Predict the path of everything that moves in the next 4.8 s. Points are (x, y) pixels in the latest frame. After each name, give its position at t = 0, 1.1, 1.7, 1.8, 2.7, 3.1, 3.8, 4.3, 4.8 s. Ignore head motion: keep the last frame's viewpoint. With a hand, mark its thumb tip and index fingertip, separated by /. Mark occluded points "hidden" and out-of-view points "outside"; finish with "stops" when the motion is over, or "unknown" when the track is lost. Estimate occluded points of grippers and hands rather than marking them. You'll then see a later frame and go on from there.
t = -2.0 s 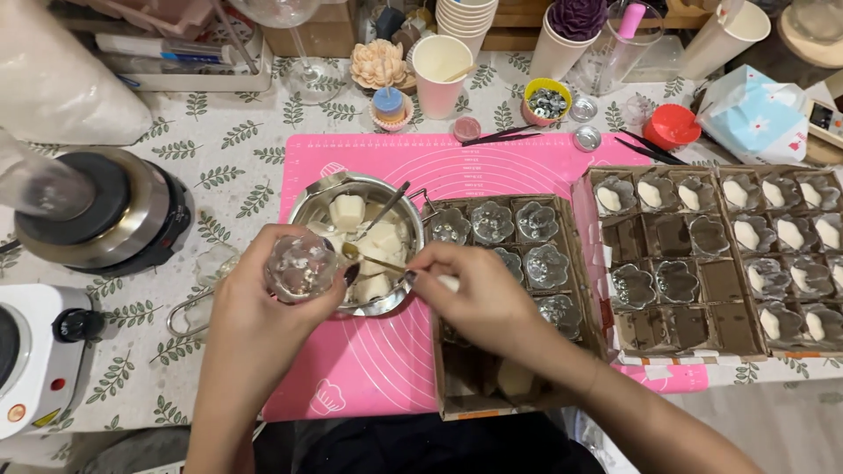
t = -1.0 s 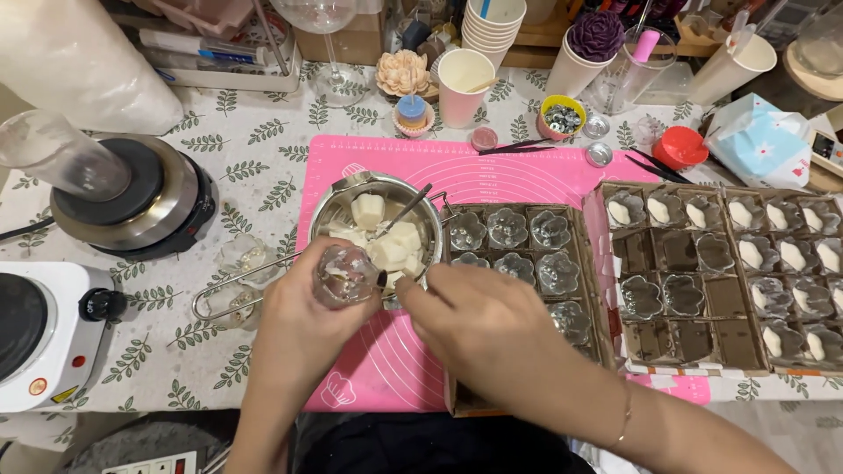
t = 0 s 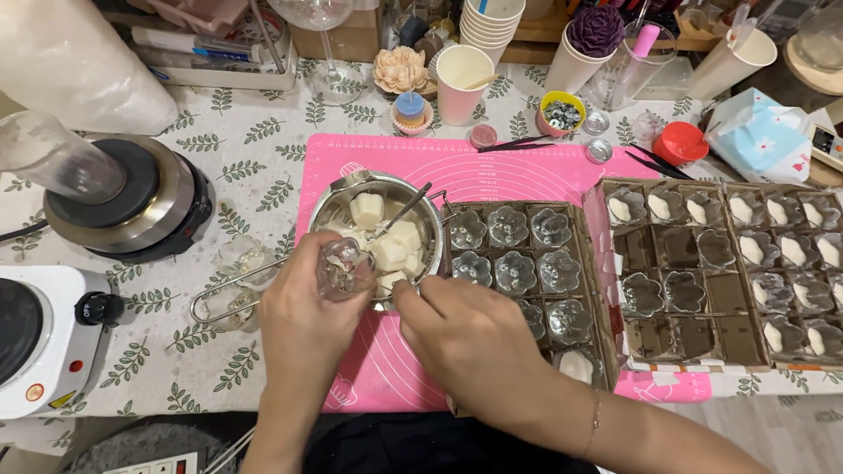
small gold spoon: (382, 299) (391, 297) (417, 265) (414, 279) (617, 286) (614, 290) (615, 308) (603, 311) (546, 288)
scalloped glass cup with wax crumbs: (345, 269) (341, 268) (300, 281) (282, 282) (502, 379) (500, 391) (477, 392) stops
scalloped glass cup with white wax: (528, 377) (528, 377) (528, 377) (528, 377) (528, 377) (528, 377) hidden hidden (538, 355)
left hand: (371, 266)/(340, 240) (371, 277)/(337, 248) (342, 286)/(310, 258) (325, 279)/(289, 257) (515, 404)/(510, 340) (539, 411)/(519, 337) (530, 376)/(545, 304) (545, 391)/(541, 300) (567, 381)/(515, 278)
right hand: (405, 321)/(404, 302) (427, 307)/(421, 281) (452, 300)/(445, 279) (450, 321)/(442, 299) (631, 331)/(630, 314) (633, 337)/(630, 317) (639, 354)/(638, 329) (627, 353)/(627, 329) (565, 333)/(558, 315)

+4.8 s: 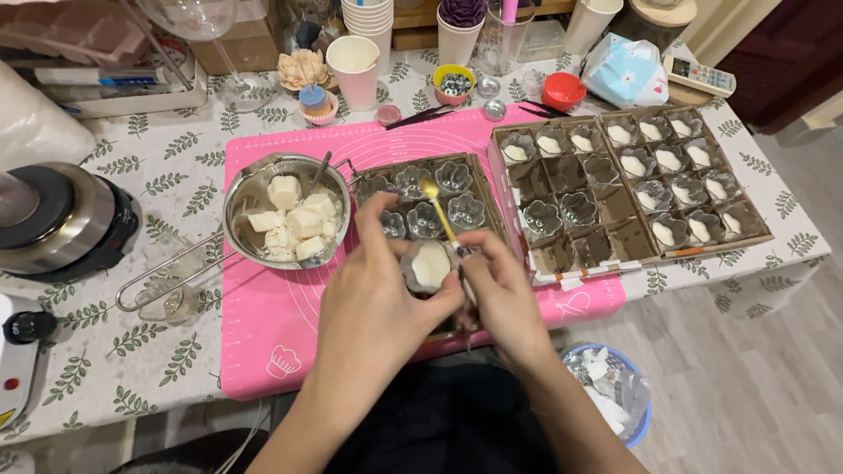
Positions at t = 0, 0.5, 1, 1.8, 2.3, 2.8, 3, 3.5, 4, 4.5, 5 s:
small gold spoon: (445, 224) (382, 201) (383, 226) (285, 242) (277, 230) (282, 226) (282, 223) (291, 224) (298, 223) (280, 200) (284, 197)
scalloped glass cup with white wax: (427, 266) (396, 256) (271, 243) (270, 250) (266, 252) (275, 252) (279, 258) (270, 250) (276, 252) (278, 224) (249, 207)
left hand: (452, 280)/(389, 202) (432, 285)/(376, 214) (306, 247)/(260, 213) (280, 238)/(252, 222) (278, 235)/(250, 220) (293, 246)/(266, 229) (298, 246)/(271, 228) (300, 241)/(271, 221) (299, 270)/(285, 221) (308, 246)/(297, 219) (278, 209)/(242, 179)
right hand: (467, 258)/(461, 246) (417, 237)/(400, 232) (403, 226)/(381, 227) (339, 282)/(320, 248) (313, 253)/(317, 242) (313, 238)/(319, 236) (306, 224)/(317, 228) (315, 222)/(329, 229) (330, 226)/(324, 215) (343, 219)/(306, 193) (334, 231)/(307, 200)

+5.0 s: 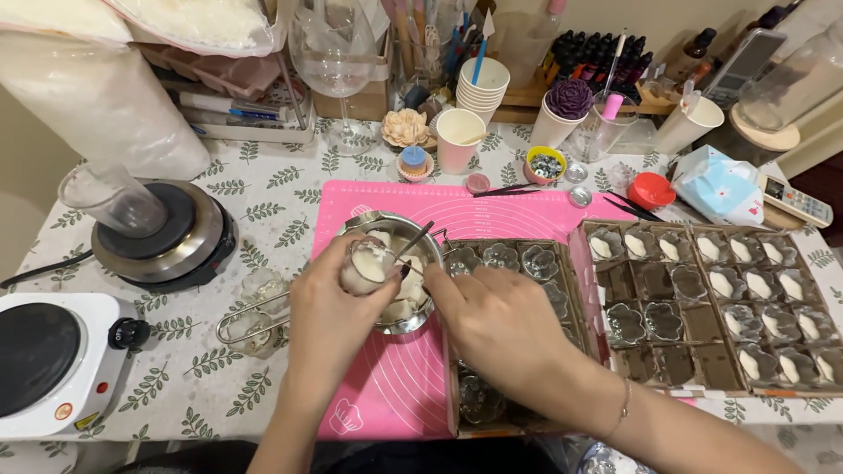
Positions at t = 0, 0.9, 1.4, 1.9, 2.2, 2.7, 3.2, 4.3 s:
small gold spoon: (412, 269) (401, 281) (396, 275) (383, 276) (390, 277) (396, 274) stops
scalloped glass cup with white wax: (366, 265) (374, 305) (359, 292) (333, 270) (345, 275) (364, 280) (368, 288) (351, 268)
left hand: (394, 273)/(367, 238) (400, 312)/(381, 279) (384, 321)/(377, 274) (368, 288)/(356, 260) (378, 284)/(355, 254) (384, 279)/(357, 252) (391, 292)/(370, 266) (373, 295)/(370, 264)
right hand: (452, 310)/(435, 276) (437, 291)/(448, 289) (423, 289)/(430, 287) (441, 312)/(415, 276) (434, 317)/(417, 281) (420, 292)/(428, 293) (424, 278)/(428, 283) (423, 285)/(410, 276)

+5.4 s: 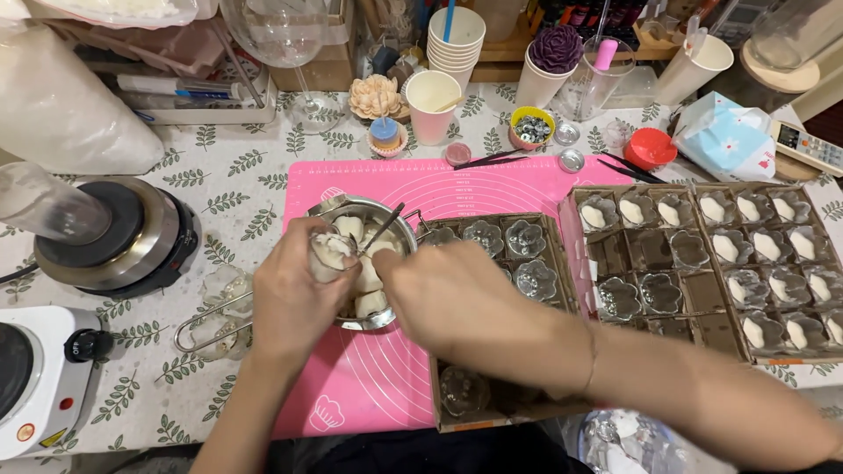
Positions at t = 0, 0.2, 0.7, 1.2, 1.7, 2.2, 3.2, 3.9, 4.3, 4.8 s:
small gold spoon: (365, 255) (357, 243) (359, 246) (351, 234) (351, 247) (408, 247) (363, 265) (364, 256) (355, 255) (365, 274)
scalloped glass cup with white wax: (329, 255) (317, 255) (319, 263) (314, 256) (295, 244) (304, 240) (318, 270) (317, 270) (306, 269) (322, 292)
left hand: (355, 262)/(323, 224) (346, 256)/(318, 227) (347, 270)/(321, 235) (339, 271)/(323, 229) (319, 254)/(299, 218) (331, 258)/(301, 203) (349, 274)/(322, 242) (354, 284)/(335, 247) (342, 286)/(330, 258) (348, 319)/(342, 283)
right hand: (402, 283)/(402, 269) (390, 261)/(393, 256) (383, 254)/(385, 258) (379, 235)/(382, 242) (393, 268)/(379, 252) (423, 272)/(418, 257) (423, 303)/(394, 261) (402, 278)/(410, 266) (400, 278)/(386, 251) (419, 286)/(400, 265)

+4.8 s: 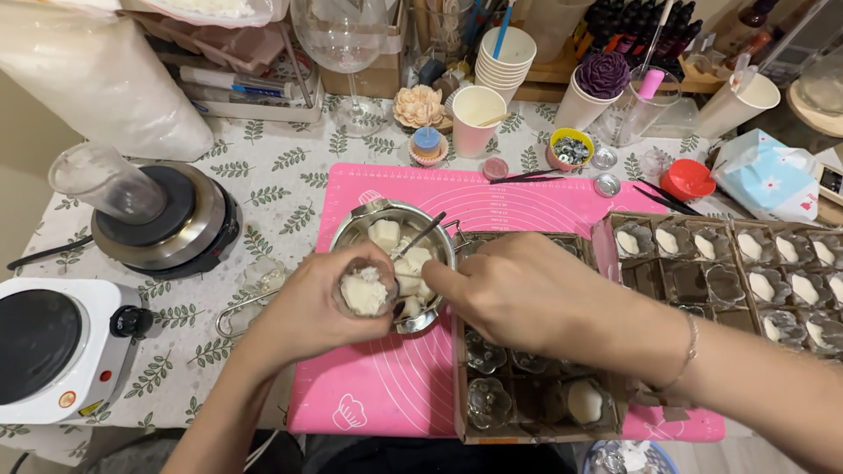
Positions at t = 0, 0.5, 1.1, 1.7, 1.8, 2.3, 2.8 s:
small gold spoon: (411, 276) (402, 239) (404, 248) (406, 256) (410, 259) (413, 247) (397, 232)
scalloped glass cup with white wax: (365, 290) (367, 251) (345, 239) (366, 245) (369, 252) (376, 270) (355, 244)
left hand: (388, 318)/(384, 282) (400, 264)/(374, 226) (378, 253)/(340, 216) (386, 264)/(359, 212) (389, 264)/(360, 219) (398, 280)/(380, 236) (375, 265)/(362, 213)
right hand: (463, 293)/(446, 271) (453, 262)/(449, 248) (445, 280)/(441, 264) (444, 309)/(441, 285) (450, 301)/(444, 275) (442, 254)/(455, 256) (427, 243)/(417, 238)

